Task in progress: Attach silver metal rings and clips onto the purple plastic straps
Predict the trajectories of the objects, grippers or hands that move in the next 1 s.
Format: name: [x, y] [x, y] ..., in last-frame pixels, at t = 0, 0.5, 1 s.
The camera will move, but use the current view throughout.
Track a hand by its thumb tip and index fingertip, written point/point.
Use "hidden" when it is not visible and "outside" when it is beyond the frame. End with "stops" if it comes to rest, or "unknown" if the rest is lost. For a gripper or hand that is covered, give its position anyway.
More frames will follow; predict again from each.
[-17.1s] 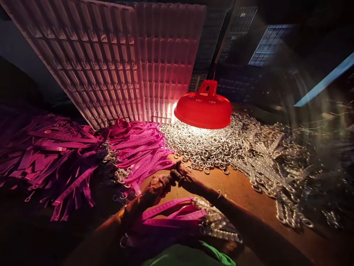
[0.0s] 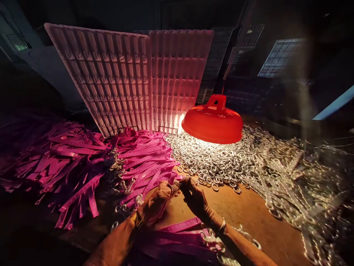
right hand: [183, 185]/[181, 185] [190, 169]/[191, 171] unknown

